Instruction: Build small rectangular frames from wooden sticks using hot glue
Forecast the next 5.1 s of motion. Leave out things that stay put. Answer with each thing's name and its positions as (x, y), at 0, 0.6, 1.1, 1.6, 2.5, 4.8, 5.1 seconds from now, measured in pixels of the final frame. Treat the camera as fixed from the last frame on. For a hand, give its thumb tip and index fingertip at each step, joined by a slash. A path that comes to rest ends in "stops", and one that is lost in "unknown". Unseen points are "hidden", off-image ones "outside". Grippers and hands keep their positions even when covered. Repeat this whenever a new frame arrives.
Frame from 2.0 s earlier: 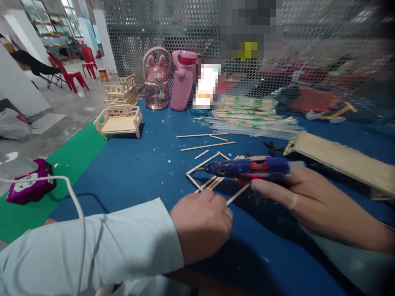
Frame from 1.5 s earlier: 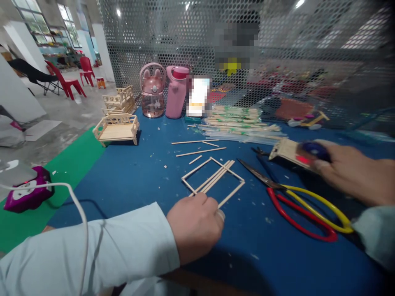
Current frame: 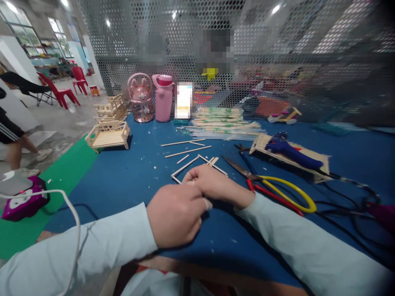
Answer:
long wooden stick: (185, 166) (185, 166) (186, 165) (187, 165) (187, 167) (200, 166) (200, 166)
short wooden stick: (179, 182) (188, 190) (189, 190) (189, 190) (206, 200) stops
left hand: (224, 201)/(231, 199) (212, 171)/(204, 170) (211, 171)/(207, 165) (210, 171)/(208, 165) (207, 166)/(207, 167) (195, 182)/(202, 182) (195, 181)/(202, 182)
right hand: (215, 188)/(214, 192) (216, 187)/(212, 192) (216, 186)/(213, 191) (217, 186)/(214, 191) (215, 171)/(221, 178) unknown

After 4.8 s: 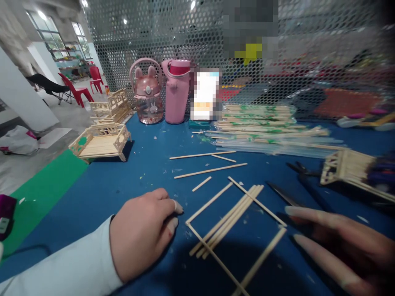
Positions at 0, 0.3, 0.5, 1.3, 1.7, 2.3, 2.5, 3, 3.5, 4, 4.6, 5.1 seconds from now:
long wooden stick: (210, 202) (210, 202) (210, 202) (207, 188) (206, 191) (197, 196) (197, 191) (197, 198) (197, 192) (196, 194) (202, 199) (203, 195)
short wooden stick: (215, 257) (215, 257) (215, 257) (215, 257) (215, 257) (189, 246) (183, 248) (181, 242) (179, 238) (179, 233) (173, 249) (175, 251)
short wooden stick: (257, 201) (257, 201) (257, 201) (238, 193) (238, 195) (230, 198) (223, 201) (225, 204) (225, 204) (225, 204) (227, 217) (243, 216)
long wooden stick: (261, 260) (261, 260) (261, 260) (261, 260) (261, 260) (222, 251) (215, 252) (220, 243) (220, 243) (220, 243) (211, 268) outside
bunch of long wooden sticks: (228, 220) (228, 220) (228, 220) (228, 220) (228, 220) (228, 220) (208, 223) (206, 204) (255, 143) (209, 156) stops
left hand: (200, 218)/(212, 217) (199, 217)/(210, 217) (200, 215)/(208, 218) (237, 192)/(245, 186) (236, 189)/(242, 184) (226, 200)/(220, 197) (222, 204)/(224, 202) (220, 203)/(224, 210) (216, 200)/(222, 202) (219, 189)/(217, 186) (234, 211)/(234, 210) (231, 207)/(233, 206)

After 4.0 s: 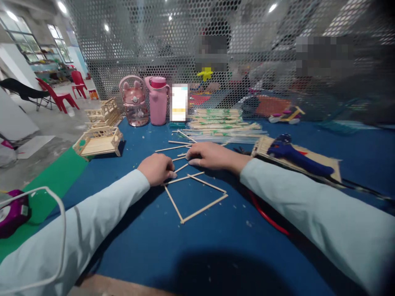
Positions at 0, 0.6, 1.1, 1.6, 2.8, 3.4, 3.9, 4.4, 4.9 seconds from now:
short wooden stick: (174, 204) (171, 213) (172, 214) (170, 213) (166, 207) (166, 205) (166, 204) (166, 208) (167, 209)
short wooden stick: (207, 183) (208, 191) (218, 189) (216, 189) (216, 195) stops
long wooden stick: (205, 209) (197, 218) (224, 218) (224, 218) (224, 218) (224, 218) (224, 218) (224, 218) (176, 228)
left hand: (201, 172)/(200, 171) (212, 185)/(212, 186) (210, 183)/(212, 183) (209, 182)/(212, 183) (184, 184)/(187, 179) (186, 187)/(189, 185) (187, 185)/(188, 183) (188, 184)/(195, 177) (196, 210)/(201, 205)
right hand: (219, 160)/(214, 158) (239, 194)/(241, 201) (246, 191)/(239, 179) (244, 189)/(233, 185) (203, 213)/(205, 213) (195, 202)/(197, 204) (195, 202)/(193, 196) (196, 198)/(194, 195) (212, 224)/(207, 227)

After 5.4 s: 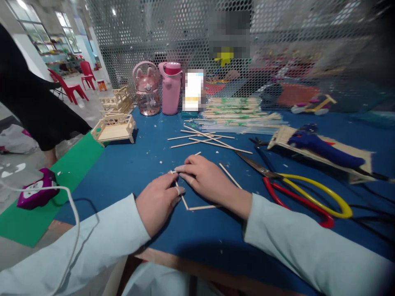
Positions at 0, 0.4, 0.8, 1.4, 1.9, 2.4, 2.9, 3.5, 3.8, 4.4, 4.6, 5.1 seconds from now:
long wooden stick: (178, 171) (176, 172) (176, 171) (177, 171) (175, 171) (192, 168) (192, 168) (193, 167) (193, 167) (192, 167) (191, 165) (187, 161)
short wooden stick: (181, 194) (178, 195) (177, 194) (177, 195) (176, 196) (174, 196) (174, 192) (174, 190) (174, 190) (174, 190) (173, 189) (176, 198)
long wooden stick: (211, 207) (211, 207) (211, 207) (211, 207) (211, 207) (211, 207) (236, 205) (234, 203) (234, 203) (237, 203) (237, 204) (215, 207)
left hand: (208, 194)/(211, 191) (205, 196)/(209, 195) (204, 197)/(208, 194) (204, 195)/(207, 194) (204, 193)/(208, 196) (193, 180)/(202, 173) (195, 173)/(200, 171) (197, 173)/(200, 172) (197, 173)/(200, 172) (195, 173)/(199, 171) (193, 173)/(199, 170) (199, 173)/(199, 175)
right hand: (209, 173)/(203, 172) (211, 170)/(206, 174) (213, 169)/(208, 173) (215, 169)/(208, 173) (212, 169)/(206, 175) (233, 164)/(223, 158) (209, 212)/(204, 207) (211, 210)/(208, 211) (212, 210)/(209, 212) (214, 213)/(206, 209) (214, 216)/(206, 208) (203, 193)/(200, 189)

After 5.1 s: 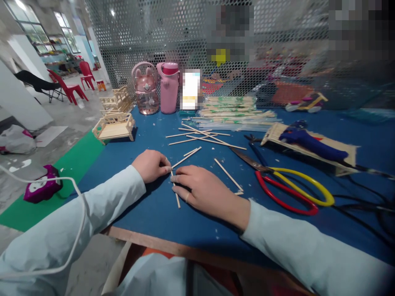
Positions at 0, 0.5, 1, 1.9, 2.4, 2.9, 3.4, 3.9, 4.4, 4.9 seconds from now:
long wooden stick: (186, 158) (189, 156) (183, 149) (200, 149) (207, 148) (207, 152) (207, 155) (205, 156) (205, 157) (199, 162)
short wooden stick: (175, 190) (173, 190) (173, 190) (173, 190) (172, 165) (195, 149) (193, 152) (192, 154) (192, 153) (183, 149)
left hand: (197, 169)/(198, 171) (199, 170)/(202, 166) (193, 156)/(196, 144) (214, 158)/(194, 161) (209, 154)/(208, 159) (225, 153)/(220, 158) (228, 154)/(222, 159) (223, 155)/(221, 161) (218, 154)/(219, 160) (216, 152)/(219, 154)
right hand: (202, 187)/(199, 184) (209, 176)/(204, 171) (218, 153)/(211, 150) (232, 152)/(229, 154) (237, 149)/(231, 150) (239, 153)/(227, 153) (237, 156)/(223, 153) (236, 157)/(221, 156) (235, 157)/(224, 160) (227, 160)/(225, 172)

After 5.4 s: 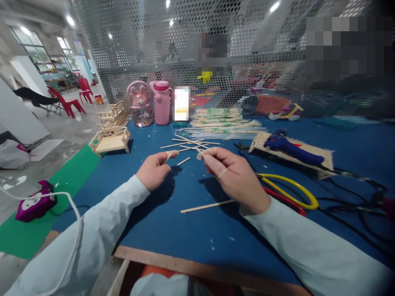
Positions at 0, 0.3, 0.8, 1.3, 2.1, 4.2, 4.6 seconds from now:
blue hot glue gun: (290, 149) (290, 149) (290, 149) (290, 149) (290, 149) (275, 148) (292, 123)
long wooden stick: (207, 158) (206, 166) (209, 170) (207, 165) (196, 164) (217, 190) (217, 190)
short wooden stick: (168, 158) (166, 161) (174, 171) (172, 180) (178, 165) (182, 169) (183, 169)
left hand: (199, 167)/(207, 156) (213, 162)/(211, 158) (227, 177)/(224, 168) (210, 159)/(216, 164) (214, 168)/(221, 166) (214, 171)/(220, 172) (214, 169)/(216, 173)
right hand: (231, 156)/(227, 161) (217, 173)/(214, 164) (222, 179)/(226, 185) (234, 172)/(230, 164) (227, 165)/(219, 166) (300, 155)/(303, 146) (298, 142)/(295, 138)

